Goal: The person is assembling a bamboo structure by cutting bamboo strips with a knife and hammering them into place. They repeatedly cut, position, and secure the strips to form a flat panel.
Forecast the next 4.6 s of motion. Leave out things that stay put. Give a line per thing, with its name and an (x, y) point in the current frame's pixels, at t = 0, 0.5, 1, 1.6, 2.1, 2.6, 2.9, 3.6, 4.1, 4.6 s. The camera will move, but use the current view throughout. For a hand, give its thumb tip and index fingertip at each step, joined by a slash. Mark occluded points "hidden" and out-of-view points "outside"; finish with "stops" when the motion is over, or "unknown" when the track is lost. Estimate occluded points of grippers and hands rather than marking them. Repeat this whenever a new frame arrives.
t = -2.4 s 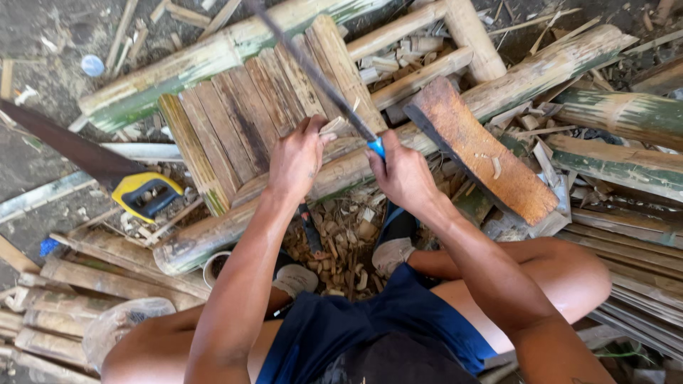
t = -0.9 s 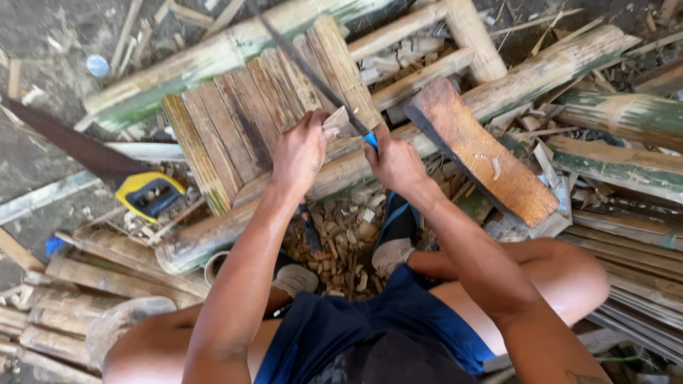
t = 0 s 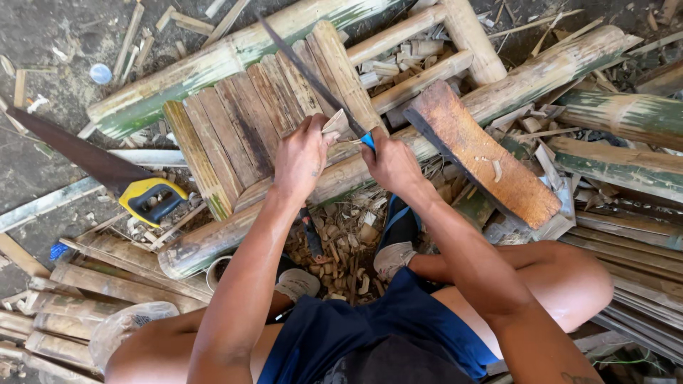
long knife with blue handle: (323, 92) (327, 92) (399, 94) (366, 122) (358, 137) (350, 138) (347, 134) (345, 133) (384, 114) (390, 133)
bamboo strip with tapered ends: (334, 125) (337, 125) (342, 155) (363, 175) (364, 176) (366, 185) (362, 183) (358, 182) (345, 175) (254, 127)
left hand: (331, 132)/(326, 124) (331, 135)/(327, 127) (326, 138)/(339, 144) (356, 171)/(367, 174) (357, 171)/(365, 175) (360, 172)/(367, 173) (354, 173)/(363, 172) (355, 172)/(362, 171) (338, 165)/(334, 161) (267, 129)/(265, 130)
right hand: (364, 147)/(373, 138) (368, 148)/(376, 141) (405, 154)/(418, 154) (383, 186)/(393, 176) (373, 192)/(379, 179) (373, 190)/(380, 181) (372, 187)/(377, 178) (366, 182)/(372, 171) (385, 171)/(396, 157) (373, 122)/(372, 111)

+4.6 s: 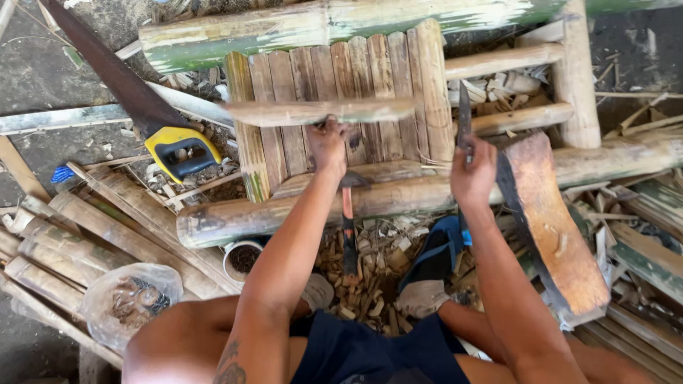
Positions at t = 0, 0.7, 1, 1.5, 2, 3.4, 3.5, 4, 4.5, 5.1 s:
bamboo strip with tapered ends: (320, 111) (329, 62) (327, 56) (327, 58) (322, 58) (322, 58) (322, 58) (322, 58) (334, 58) (332, 79)
claw hammer: (348, 219) (348, 219) (348, 219) (348, 219) (338, 227) (201, 262) (206, 260) (278, 176) (437, 71) (423, 78)
left hand: (334, 117)/(330, 116) (294, 75)/(290, 60) (290, 79)/(287, 60) (289, 81)/(290, 60) (262, 120)/(262, 104) (159, 303)/(163, 301) (158, 304)/(156, 303) (153, 180)/(142, 175) (376, 47)/(378, 41) (386, 47)/(389, 43)
right hand: (461, 151)/(466, 139) (359, 84)/(367, 54) (359, 80)/(366, 52) (357, 80)/(369, 53) (333, 191)/(353, 206) (225, 263)/(222, 243) (227, 261)/(225, 240) (287, 185)/(291, 180) (434, 100)/(446, 69) (423, 97)/(428, 82)

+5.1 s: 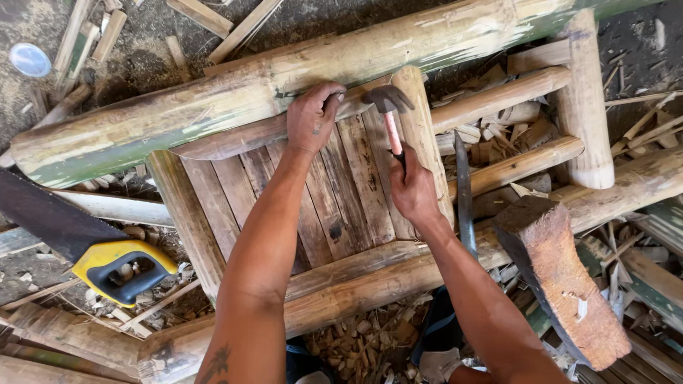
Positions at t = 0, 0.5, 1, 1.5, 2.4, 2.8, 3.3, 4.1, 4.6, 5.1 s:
bamboo strip with tapered ends: (280, 128) (278, 124) (280, 123) (281, 124) (279, 124) (285, 122) (286, 127) (266, 106) stops
claw hammer: (396, 144) (396, 155) (386, 168) (389, 167) (357, 150) (373, 144) (367, 142) (341, 179) (160, 379) outside
left hand: (341, 96)/(343, 90) (345, 90)/(349, 88) (347, 91)/(352, 89) (346, 99)/(351, 91) (325, 88)/(328, 75) (309, 130)/(311, 109) (314, 132)/(312, 115) (269, 171)/(272, 151) outside outside
right hand: (398, 164)/(403, 140) (390, 181)/(395, 163) (376, 172)/(375, 171) (378, 165)/(367, 166) (368, 169)/(355, 169) (357, 160)/(353, 162) (355, 157)/(352, 158) (336, 193)/(334, 199) outside/(196, 365) outside

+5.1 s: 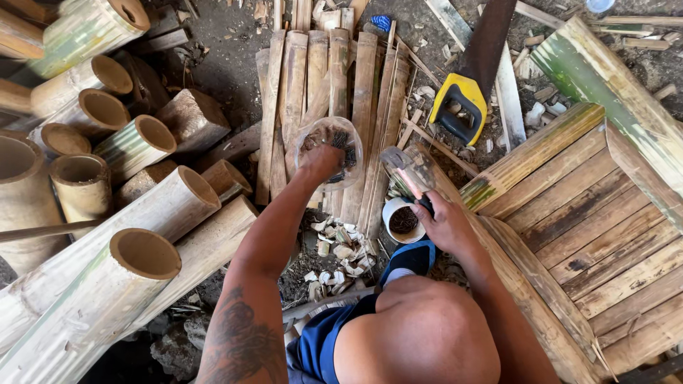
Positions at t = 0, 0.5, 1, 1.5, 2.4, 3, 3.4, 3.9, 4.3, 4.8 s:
bamboo strip with tapered ends: (648, 181) (648, 181) (648, 181) (682, 218) (678, 213) (680, 213) (682, 211) (681, 213) outside outside
claw hammer: (417, 194) (453, 198) (614, 246) (667, 241) (640, 233) (639, 235) (629, 230) (644, 240) (636, 237) (652, 239)
left hand: (334, 166)/(338, 163) (400, 137)/(404, 135) (593, 173)/(608, 165) (643, 158)/(655, 154) (632, 165)/(646, 164) (625, 166)/(639, 165) (630, 163)/(644, 164) (609, 169)/(623, 153) stops
right hand: (412, 206)/(421, 199) (449, 215)/(458, 213) (608, 255)/(603, 260) (666, 248)/(664, 252) (656, 241)/(651, 237) (652, 237)/(651, 232) (640, 242)/(643, 240) (655, 249)/(651, 248) (646, 238)/(650, 238) (655, 238)/(659, 226)

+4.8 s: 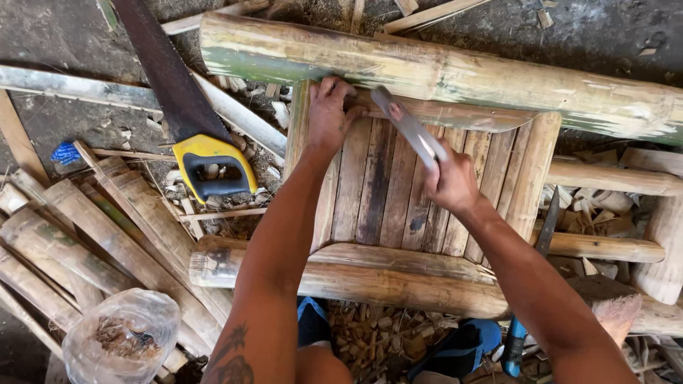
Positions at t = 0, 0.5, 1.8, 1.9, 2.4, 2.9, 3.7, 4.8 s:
bamboo strip with tapered ends: (432, 112) (434, 114) (435, 65) stops
claw hammer: (431, 149) (418, 133) (375, 185) (395, 186) stops
clear plastic container of nails: (122, 337) (122, 337) (122, 337) (122, 337) (127, 330) (186, 293) (127, 335) (93, 317)
left hand: (360, 110)/(352, 93) (363, 112)/(349, 102) (295, 198)/(293, 191) (267, 221)/(264, 212) (133, 338)/(119, 330) (148, 324)/(127, 314) (53, 361)/(35, 348) (165, 298)/(171, 291)
right hand: (430, 151)/(428, 133) (422, 140)/(427, 140) (341, 215)/(344, 200) (304, 234)/(305, 221) (226, 315)/(216, 304) (222, 337)/(215, 320) (246, 320)/(238, 307) (251, 308)/(247, 296)

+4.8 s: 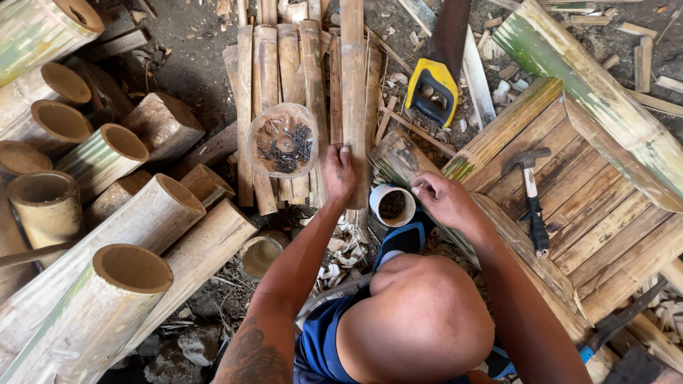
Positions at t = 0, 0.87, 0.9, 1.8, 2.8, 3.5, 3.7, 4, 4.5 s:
long knife with blue handle: (610, 329) (610, 329) (610, 329) (610, 329) (610, 329) (610, 329) (610, 329) (602, 347) (629, 370)
bamboo strip with square ends: (353, 107) (498, 184) (499, 185) (558, 267) (575, 237) (571, 250) (574, 259) (587, 276) (607, 284)
left hand: (345, 149)/(345, 150) (401, 206)/(413, 173) (401, 204)/(416, 169) (571, 256)/(567, 256) (592, 232)/(586, 224) (593, 244)/(585, 239) (597, 255)/(591, 248) (598, 272)/(594, 260) (643, 291)/(638, 270)
right hand: (415, 192)/(414, 185) (467, 200)/(484, 166) (472, 202)/(488, 170) (581, 313)/(603, 306) (563, 276)/(602, 277) (574, 311)/(576, 310) (545, 319)/(550, 319) (565, 356)/(597, 366) outside

